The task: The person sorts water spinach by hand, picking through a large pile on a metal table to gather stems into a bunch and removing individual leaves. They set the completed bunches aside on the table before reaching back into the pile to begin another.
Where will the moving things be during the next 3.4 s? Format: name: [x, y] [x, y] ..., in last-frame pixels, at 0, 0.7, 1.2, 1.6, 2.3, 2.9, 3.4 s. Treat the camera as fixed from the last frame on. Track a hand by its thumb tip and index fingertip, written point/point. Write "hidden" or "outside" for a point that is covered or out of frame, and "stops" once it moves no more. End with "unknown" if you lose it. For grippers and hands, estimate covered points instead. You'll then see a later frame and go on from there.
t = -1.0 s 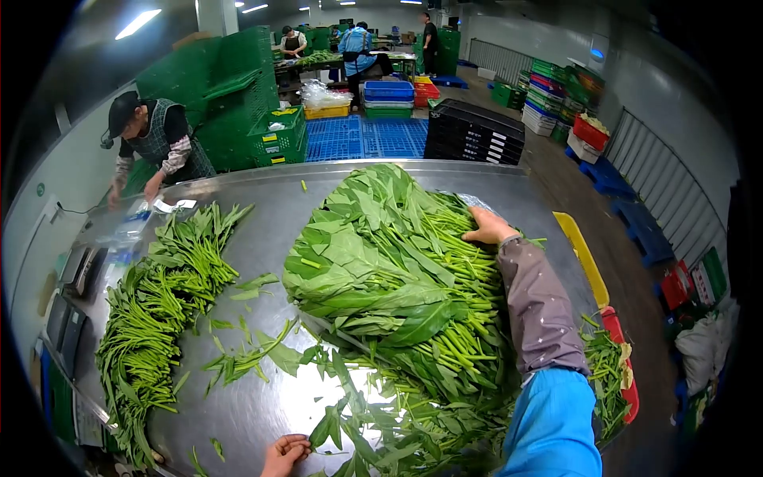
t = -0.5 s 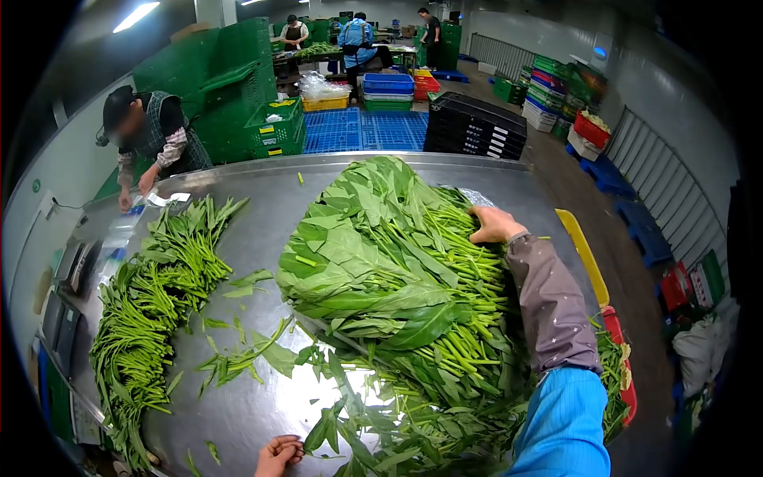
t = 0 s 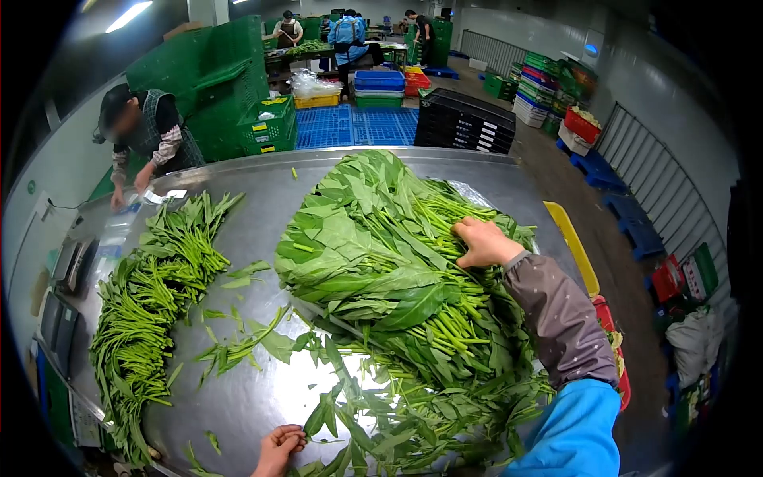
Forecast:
bunch of water spinach: [399, 260] [401, 257] [408, 285] [408, 177] [372, 269] [376, 256] [374, 227]
left hand: [294, 436]/[298, 429] [300, 438]/[304, 431] [305, 442]/[307, 435] [307, 445]/[310, 438] [312, 447]/[317, 440] [375, 398]/[382, 378] [435, 332]/[434, 300]
right hand: [460, 265]/[457, 231] [464, 245]/[469, 219] [501, 287]/[503, 281] [468, 242]/[468, 228] [442, 298]/[452, 267] [453, 287]/[453, 254] [466, 239]/[468, 204]

